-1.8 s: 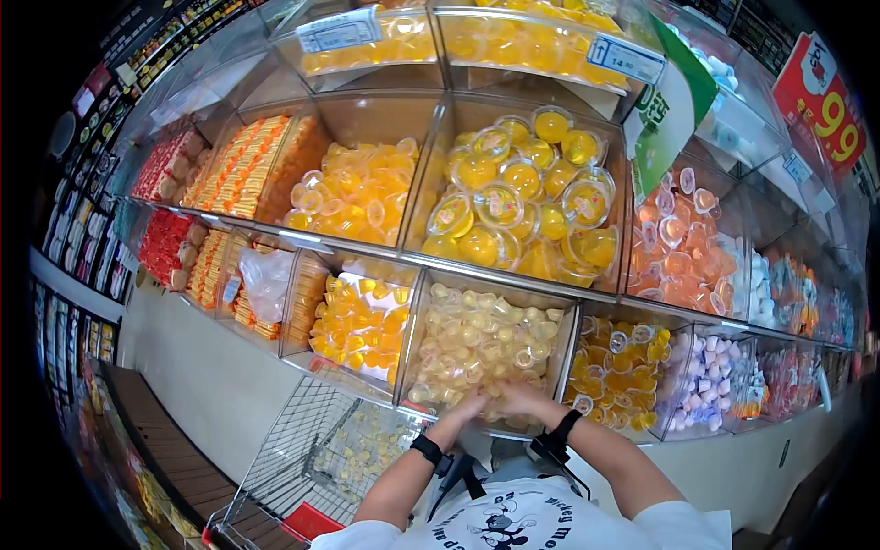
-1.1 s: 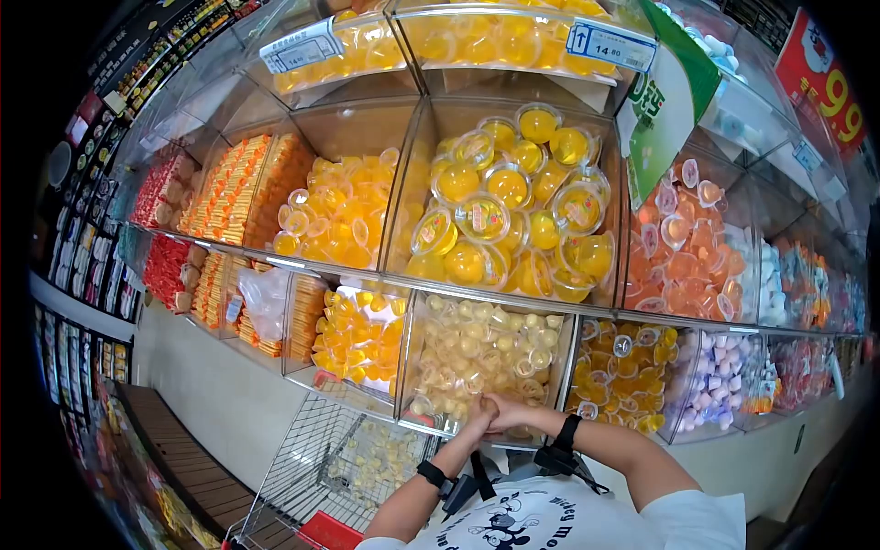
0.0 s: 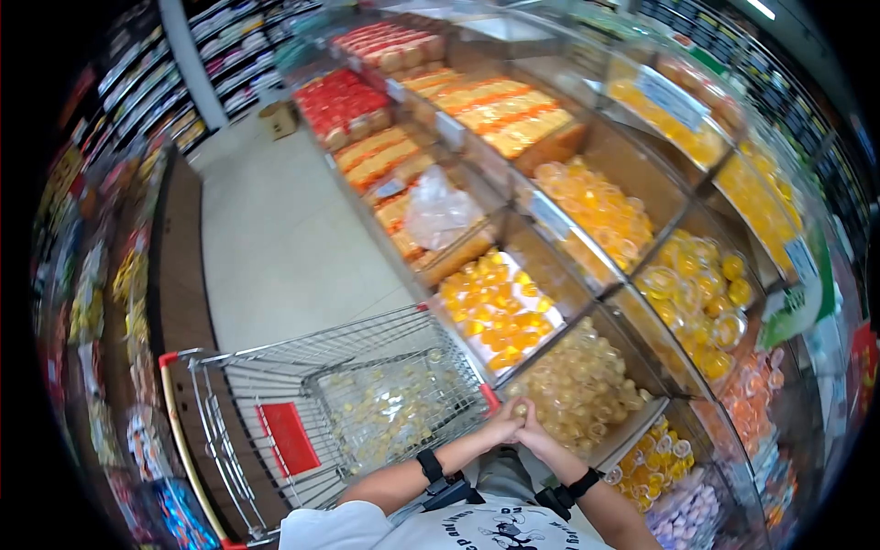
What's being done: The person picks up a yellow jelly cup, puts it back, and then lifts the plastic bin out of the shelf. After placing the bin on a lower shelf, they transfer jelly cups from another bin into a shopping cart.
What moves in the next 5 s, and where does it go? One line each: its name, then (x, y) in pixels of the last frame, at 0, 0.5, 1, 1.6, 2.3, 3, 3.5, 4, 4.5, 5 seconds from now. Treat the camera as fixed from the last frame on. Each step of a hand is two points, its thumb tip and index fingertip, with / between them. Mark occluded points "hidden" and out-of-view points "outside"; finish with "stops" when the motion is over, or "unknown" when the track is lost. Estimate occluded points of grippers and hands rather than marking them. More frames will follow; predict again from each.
handful of pale yellow jelly cups: (518, 414) (379, 422) hidden hidden hidden hidden hidden hidden hidden hidden
handful of pale yellow jelly cups: hidden hidden hidden hidden (572, 377) (571, 386) (441, 429) (364, 456) hidden hidden
left hand: (521, 420)/(517, 397) (366, 417)/(368, 411) (482, 387)/(492, 382) (558, 370)/(554, 370) (550, 368)/(558, 386) (567, 370)/(571, 381) (435, 416)/(446, 416) (356, 449)/(371, 452) (478, 408)/(486, 406) (565, 393)/(560, 388)
right hand: (503, 429)/(517, 399) (394, 427)/(397, 412) (565, 369)/(569, 361) (579, 342)/(584, 328) (587, 381)/(602, 363) (571, 393)/(585, 373) (442, 438)/(442, 416) (372, 459)/(368, 445) (557, 412)/(562, 402) (572, 396)/(583, 376)

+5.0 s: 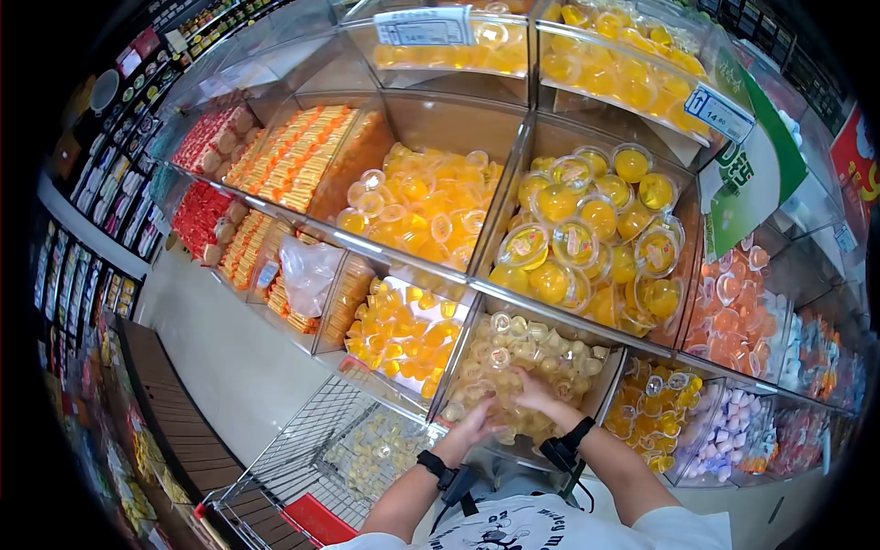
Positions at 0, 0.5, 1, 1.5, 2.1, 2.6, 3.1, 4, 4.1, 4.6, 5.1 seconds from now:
handful of pale yellow jelly cups: (505, 403) (502, 401) (464, 444) (378, 502) hidden hidden hidden hidden hidden hidden hidden
handful of pale yellow jelly cups: hidden hidden hidden hidden hidden hidden (462, 410) (462, 410) (460, 412) (408, 463) (379, 488)
left hand: (496, 400)/(495, 392) (501, 395)/(497, 389) (460, 431)/(466, 421) (364, 496)/(376, 489) (402, 468)/(410, 457) (449, 415)/(451, 412) (454, 406)/(458, 403) (453, 400)/(461, 396) (453, 401)/(461, 398) (404, 465)/(410, 453) (364, 501)/(367, 488)
right hand: (509, 397)/(515, 368) (501, 414)/(502, 383) (466, 469)/(457, 447) (385, 515)/(370, 495) (494, 444)/(496, 429) (460, 402)/(460, 383) (461, 408)/(458, 383) (462, 400)/(459, 394) (462, 406)/(460, 400) (413, 469)/(409, 453) (390, 480)/(391, 470)

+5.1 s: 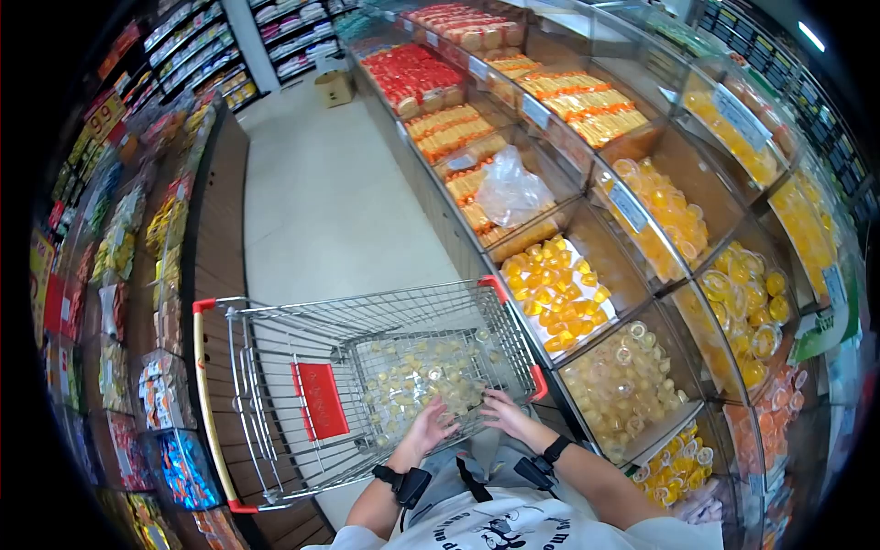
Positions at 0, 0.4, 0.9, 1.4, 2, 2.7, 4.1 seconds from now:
handful of pale yellow jelly cups: hidden hidden (606, 355) (600, 362) (614, 373) (512, 397) hidden
left hand: (440, 407)/(441, 397) (540, 383)/(548, 377) (602, 364)/(591, 353) (593, 365)/(584, 357) (617, 362)/(612, 361) (512, 395)/(512, 382) (611, 380)/(597, 371)
right hand: (488, 400)/(486, 392) (600, 380)/(602, 371) (613, 363)/(617, 339) (611, 361)/(610, 344) (614, 376)/(619, 361) (527, 398)/(526, 384) (597, 393)/(615, 377)

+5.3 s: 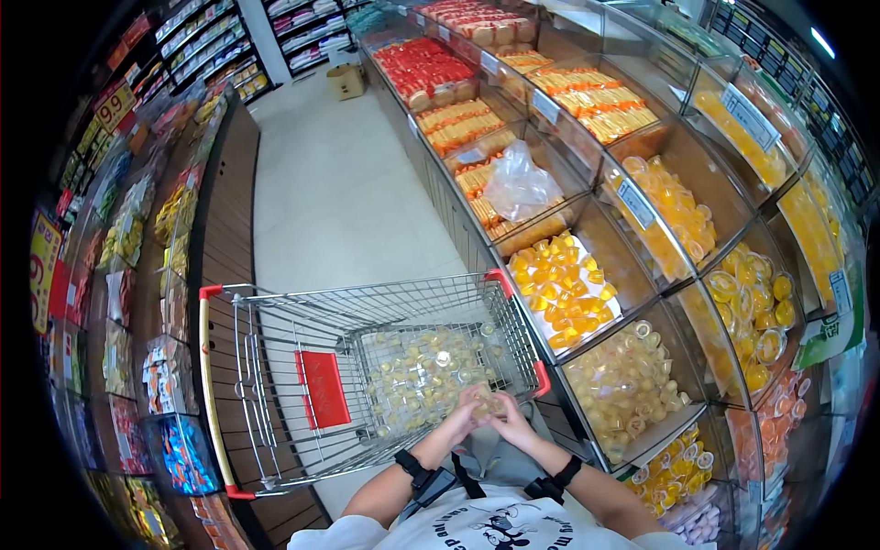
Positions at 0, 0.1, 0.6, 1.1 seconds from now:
left hand: (482, 400)/(477, 387) (470, 397)/(466, 388) (534, 388)/(540, 387) (613, 381)/(612, 378)
right hand: (488, 416)/(495, 394) (479, 410)/(487, 388) (585, 404)/(593, 390) (649, 413)/(656, 407)

